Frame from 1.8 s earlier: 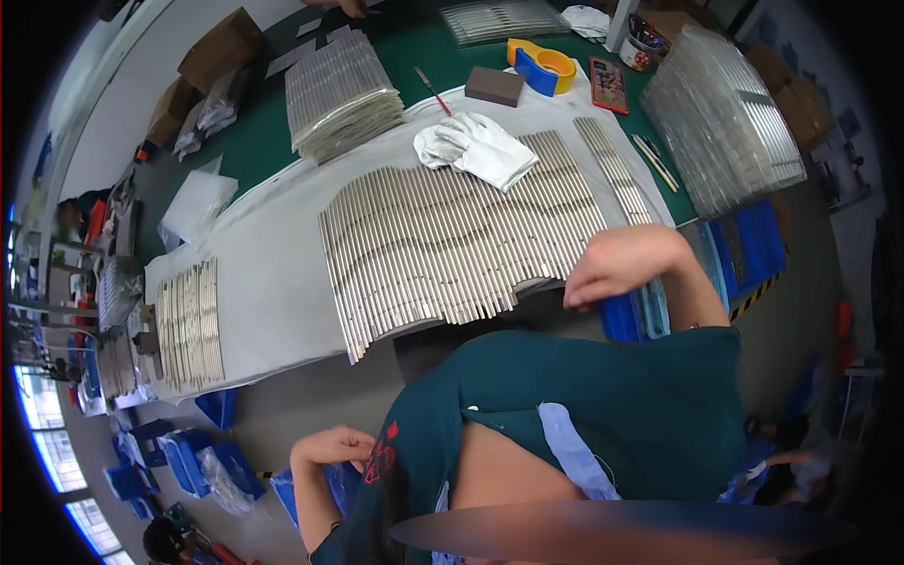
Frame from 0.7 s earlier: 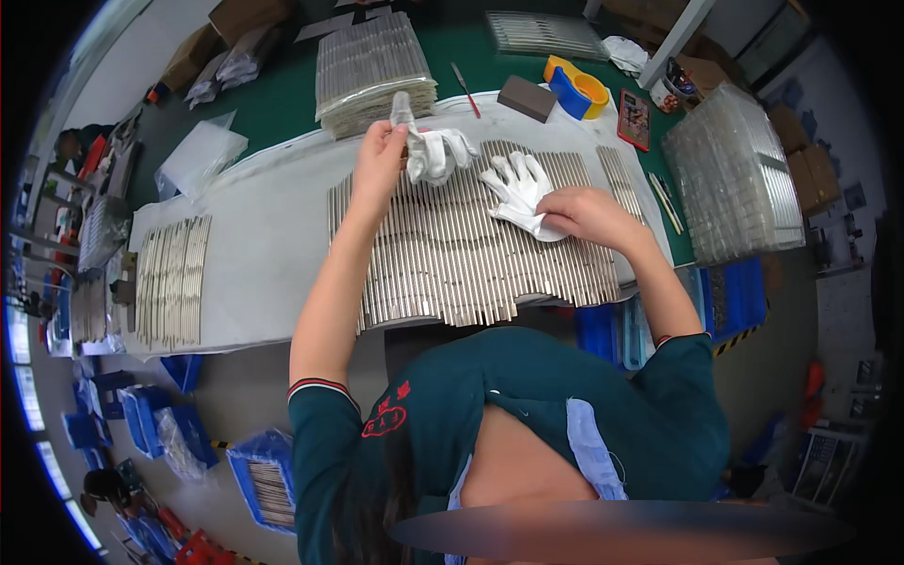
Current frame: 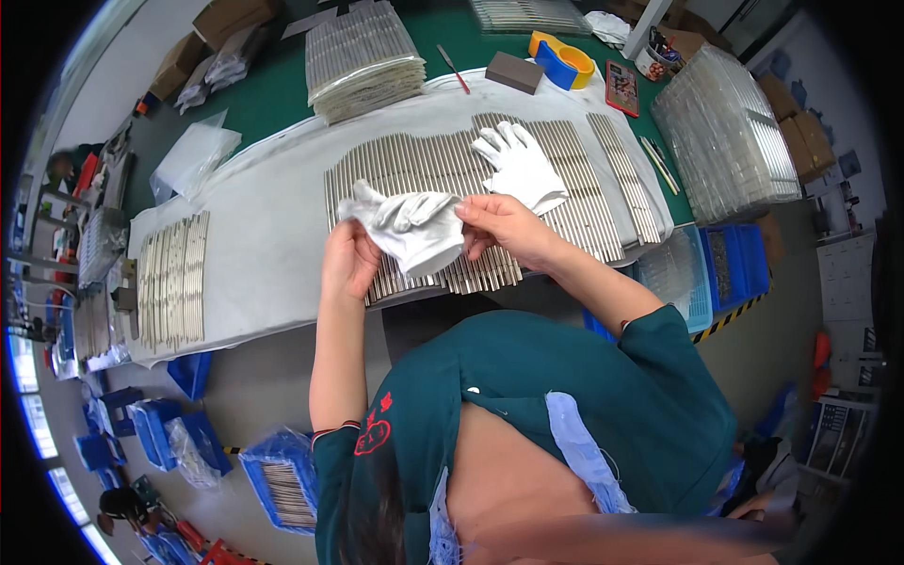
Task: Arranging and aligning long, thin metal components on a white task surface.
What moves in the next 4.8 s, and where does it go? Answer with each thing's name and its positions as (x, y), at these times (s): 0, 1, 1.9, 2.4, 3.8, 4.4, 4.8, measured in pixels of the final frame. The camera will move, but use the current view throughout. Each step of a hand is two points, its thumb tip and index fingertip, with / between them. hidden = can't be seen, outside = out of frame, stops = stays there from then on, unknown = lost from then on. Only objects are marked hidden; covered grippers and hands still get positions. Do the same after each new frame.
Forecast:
white glove with cut fingertips: (521, 167) (480, 193) (421, 148) (357, 146) (439, 90) hidden hidden
white cotton glove: (410, 229) (378, 219) (378, 219) (378, 219) (378, 219) (377, 187) (404, 183)
left hand: (348, 207)/(361, 202) (482, 190)/(461, 159) (396, 121)/(391, 122) (463, 125)/(468, 95) (469, 156)/(456, 137) (448, 186)/(440, 154) (391, 147)/(385, 140)
right hand: (455, 219)/(439, 226) (500, 201)/(499, 184) (416, 127)/(412, 109) (408, 144)/(392, 138) (486, 29)/(415, 11) (649, 36)/(623, 8) (468, 216)/(463, 167)

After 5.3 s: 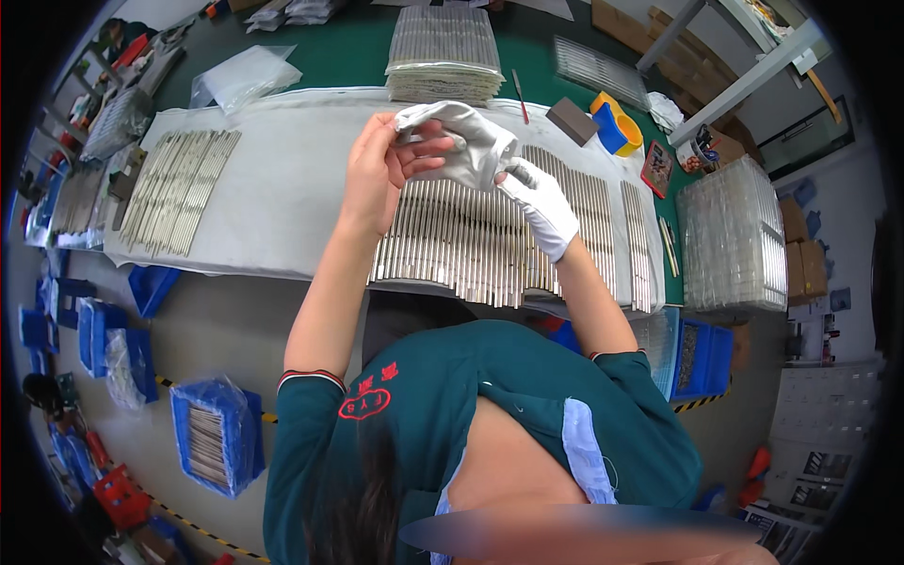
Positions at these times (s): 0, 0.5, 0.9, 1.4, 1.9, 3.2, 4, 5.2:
white cotton glove: (463, 141) (475, 162) (503, 207) (466, 179) (431, 198) hidden hidden hidden
wide row of thin metal rods: (487, 230) (487, 230) (487, 230) (487, 230) (487, 230) (487, 228) (481, 230) (467, 226)
left hand: (390, 121)/(415, 117) (394, 146)/(390, 137) (492, 207)/(470, 193) (444, 209)/(447, 188) (428, 175)/(382, 131) (271, 276)/(238, 224) (259, 274)/(234, 244) (404, 313)/(392, 252)
right hand: (491, 177)/(485, 165) (508, 148)/(494, 150) (499, 164)/(475, 160) (442, 179)/(440, 171) (423, 202)/(432, 138) (528, 172)/(532, 151) (525, 151)/(525, 146) (374, 99)/(355, 120)

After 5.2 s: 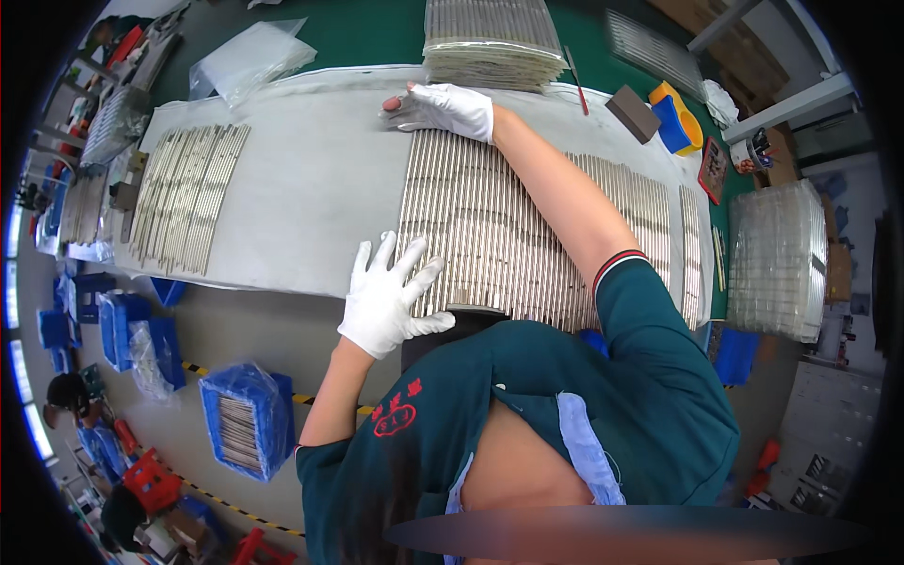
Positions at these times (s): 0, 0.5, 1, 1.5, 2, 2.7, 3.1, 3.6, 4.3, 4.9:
wide row of thin metal rods: (520, 233) (526, 228) (529, 232) (530, 233) (534, 234) (538, 235) stops
narrow bunch of thin metal rods: (692, 254) (692, 254) (692, 254) (692, 254) (692, 254) (692, 254) (688, 249) (684, 243) (671, 253) (675, 262)
left hand: (449, 325)/(435, 258) (492, 324)/(493, 261) (520, 331)/(533, 273) (515, 334)/(523, 268) (387, 284)/(349, 229) (332, 280)/(295, 235) (347, 271)/(315, 227) (373, 256)/(349, 206) (445, 247)/(438, 201) unknown
right hand: (409, 81)/(386, 104) (481, 78)/(448, 99) (530, 82)/(498, 101) (579, 96)/(555, 106) (630, 109)/(609, 110) (640, 112)/(614, 112) (665, 137)/(639, 144) (671, 254)/(682, 227) (662, 265)/(669, 240) (695, 256)/(703, 254)

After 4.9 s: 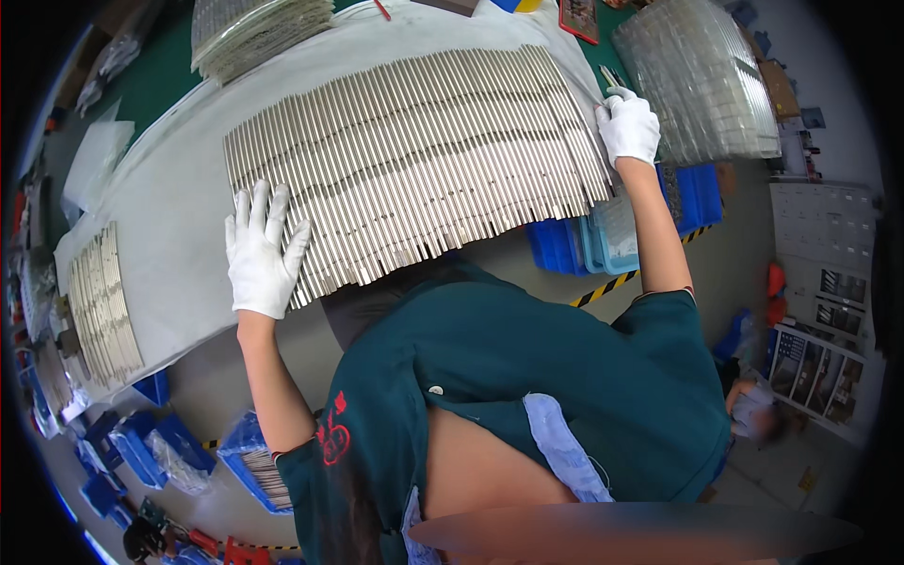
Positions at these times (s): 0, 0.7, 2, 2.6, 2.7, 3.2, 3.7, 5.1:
wide row of thin metal rods: (404, 160) (409, 158) (384, 167) (387, 171) (387, 173) (374, 177) (378, 159) (382, 165)
right hand: (596, 105)/(606, 100) (545, 119)/(536, 89) (422, 183)/(390, 137) (405, 236)/(374, 184) (407, 236)/(375, 184) (432, 213)/(393, 169) (413, 220)/(379, 176) (434, 195)/(392, 154)

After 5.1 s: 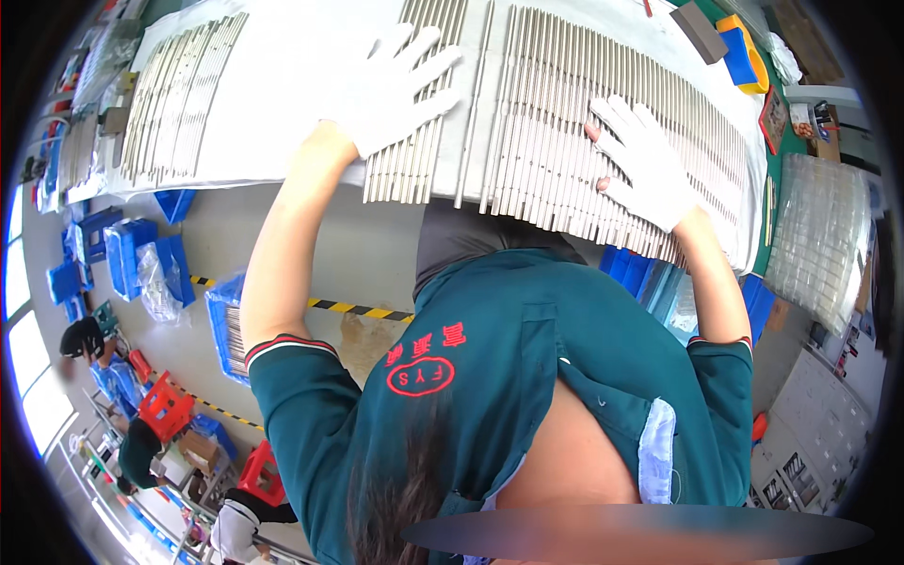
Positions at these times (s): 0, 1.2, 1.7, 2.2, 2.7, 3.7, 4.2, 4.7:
wide row of thin metal rods: (565, 124) (569, 124) (576, 125) (577, 130) (577, 129) (585, 143) (594, 146) (598, 151)
left hand: (447, 98)/(456, 51) (446, 95)/(453, 49) (509, 113)/(519, 66) (444, 98)/(455, 53) (468, 112)/(474, 63) (497, 114)/(509, 68) (573, 137)/(583, 89) (581, 149)/(585, 90)

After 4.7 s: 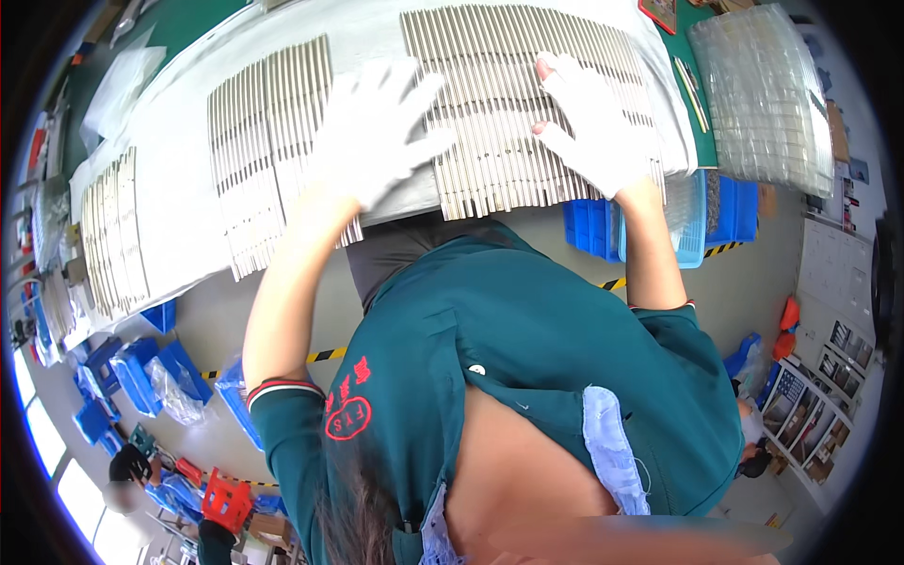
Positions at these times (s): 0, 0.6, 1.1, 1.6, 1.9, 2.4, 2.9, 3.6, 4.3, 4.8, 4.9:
wide row of thin metal rods: (473, 120) (430, 126) (394, 122) (396, 125) (412, 117) (428, 122) (431, 122) (435, 122) (433, 118) stops
left hand: (443, 130)/(426, 72) (429, 140)/(421, 86) (345, 134)/(328, 92) (335, 135)/(319, 93) (331, 135)/(319, 93) (325, 136)/(314, 95) unknown
right hand: (537, 129)/(541, 66) (543, 132)/(547, 72) (450, 186)/(422, 126) (585, 118)/(586, 73) (525, 116)/(512, 63) (565, 119)/(563, 73) (633, 147)/(642, 118) (590, 222)/(607, 140) (563, 228)/(582, 145) (550, 229)/(568, 135) (549, 228)/(568, 132)

